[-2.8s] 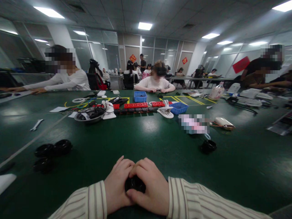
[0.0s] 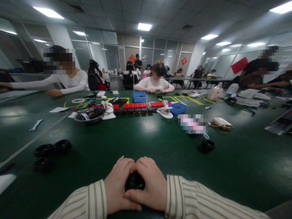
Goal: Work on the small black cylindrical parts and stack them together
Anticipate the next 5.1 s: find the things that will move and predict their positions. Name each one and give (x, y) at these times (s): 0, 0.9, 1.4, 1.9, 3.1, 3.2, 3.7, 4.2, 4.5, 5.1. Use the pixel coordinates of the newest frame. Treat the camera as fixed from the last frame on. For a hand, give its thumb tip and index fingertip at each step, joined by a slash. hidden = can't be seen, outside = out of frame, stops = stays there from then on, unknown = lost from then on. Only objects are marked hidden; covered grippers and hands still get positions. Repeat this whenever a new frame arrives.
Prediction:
black cylindrical ring: (136, 180) (136, 179) (135, 182) (136, 178) (136, 177) (136, 178) (136, 191) (135, 178) (137, 187) (136, 179)
left hand: (141, 210)/(138, 171) (137, 203)/(141, 167) (133, 192)/(138, 174) (136, 198)/(140, 165) (140, 196)/(138, 167) (137, 193)/(137, 172) (133, 196)/(142, 176) (137, 195)/(137, 174) (133, 193)/(138, 181) (137, 197)/(139, 172)
right hand: (123, 197)/(131, 175) (129, 188)/(131, 172) (131, 193)/(129, 178) (132, 188)/(130, 167) (127, 190)/(132, 170) (128, 189)/(133, 173) (137, 200)/(125, 198) (128, 190)/(132, 176) (137, 195)/(128, 190) (128, 192)/(131, 175)

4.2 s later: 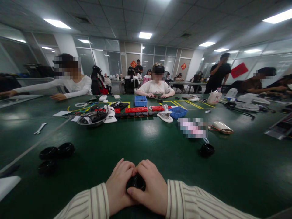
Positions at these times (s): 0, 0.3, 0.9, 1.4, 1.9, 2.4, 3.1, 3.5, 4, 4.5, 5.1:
black cylindrical ring: (136, 181) (138, 190) (137, 182) (137, 190) (138, 182) (138, 187) (137, 183) (138, 188) (138, 180) (137, 186) (137, 181)
black cylindrical insert: (133, 185) (133, 185) (133, 185) (134, 186) (135, 186) (133, 191) (133, 187) (133, 192) (135, 184) (133, 190) (134, 184)
left hand: (138, 199)/(138, 177) (134, 196)/(139, 184) (138, 200)/(140, 176) (135, 198)/(142, 180) (137, 199)/(141, 172) (135, 197)/(142, 176) (136, 195)/(139, 179) (136, 198)/(143, 174) (140, 197)/(139, 175) (135, 196)/(142, 179) (138, 196)/(138, 177)
right hand: (129, 193)/(133, 178) (138, 197)/(129, 192) (129, 195)/(132, 178) (137, 199)/(126, 191) (128, 195)/(132, 176) (140, 196)/(129, 185) (132, 192)/(132, 181) (141, 196)/(129, 190) (128, 192)/(134, 176) (140, 196)/(129, 186) (130, 193)/(133, 175)

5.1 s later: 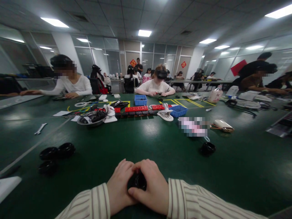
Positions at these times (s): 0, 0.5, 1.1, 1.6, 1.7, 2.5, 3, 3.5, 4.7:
black cylindrical ring: (138, 180) (138, 185) (138, 183) (137, 183) (137, 181) (138, 190) (138, 184) (137, 192) (151, 155)
black cylindrical insert: (135, 184) (133, 190) (134, 187) (133, 189) (133, 187) (132, 194) (135, 187) (130, 195) (152, 152)
left hand: (139, 195)/(139, 176) (139, 199)/(141, 175) (136, 196)/(140, 179) (138, 199)/(143, 171) (141, 200)/(142, 169) (137, 200)/(144, 179) (143, 207)/(141, 174) (132, 201)/(145, 183) (132, 175)/(128, 150)
right hand: (131, 192)/(133, 175) (139, 195)/(129, 183) (130, 197)/(132, 180) (136, 195)/(130, 175) (131, 193)/(132, 171) (142, 205)/(128, 193) (128, 198)/(134, 178) (136, 204)/(129, 189) (149, 159)/(148, 148)

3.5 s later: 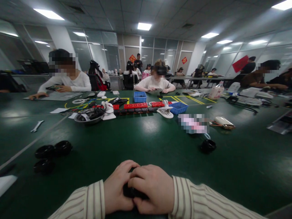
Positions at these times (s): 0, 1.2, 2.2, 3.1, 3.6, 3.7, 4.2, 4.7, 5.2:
black cylindrical ring: (136, 191) (150, 153) (245, 166) (220, 148) stops
black cylindrical insert: (130, 192) (151, 149) (151, 149) (151, 149) (152, 149) (148, 148) (203, 178) (251, 145) (231, 139)
left hand: (131, 200)/(144, 182) (131, 173)/(127, 148) unknown
right hand: (134, 203)/(128, 188) (148, 157)/(147, 146) (231, 162)/(234, 153) unknown

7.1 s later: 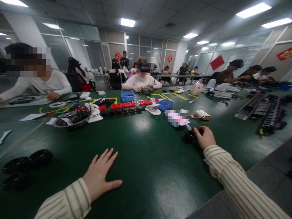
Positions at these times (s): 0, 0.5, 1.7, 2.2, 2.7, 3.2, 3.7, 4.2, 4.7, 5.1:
black cylindrical assembly: (42, 158) (42, 158) (42, 158) (60, 143) (75, 131) (122, 150) (131, 162) (127, 173) (127, 177) (126, 170)
right hand: (194, 128)/(198, 128) (196, 129)/(197, 124) (116, 155)/(112, 151) outside/(1, 159) (69, 132)/(73, 128) (122, 154)/(117, 147) (130, 170)/(123, 157) (122, 184)/(121, 170) (118, 193)/(116, 173) (114, 185)/(125, 166)

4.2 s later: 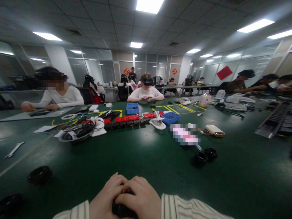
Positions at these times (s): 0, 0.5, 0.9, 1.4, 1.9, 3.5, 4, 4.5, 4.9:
black cylindrical assembly: (123, 206) (122, 216) (123, 202) (113, 200) (120, 199) (108, 204) (118, 197) stops
left hand: outside/(132, 198) outside/(135, 189) outside/(128, 193) outside/(125, 186) outside/(120, 187) outside/(123, 196) unknown
right hand: outside/(116, 202) outside/(107, 212) outside/(121, 197) outside (106, 211)/(114, 190) outside (107, 196)/(118, 188) unknown

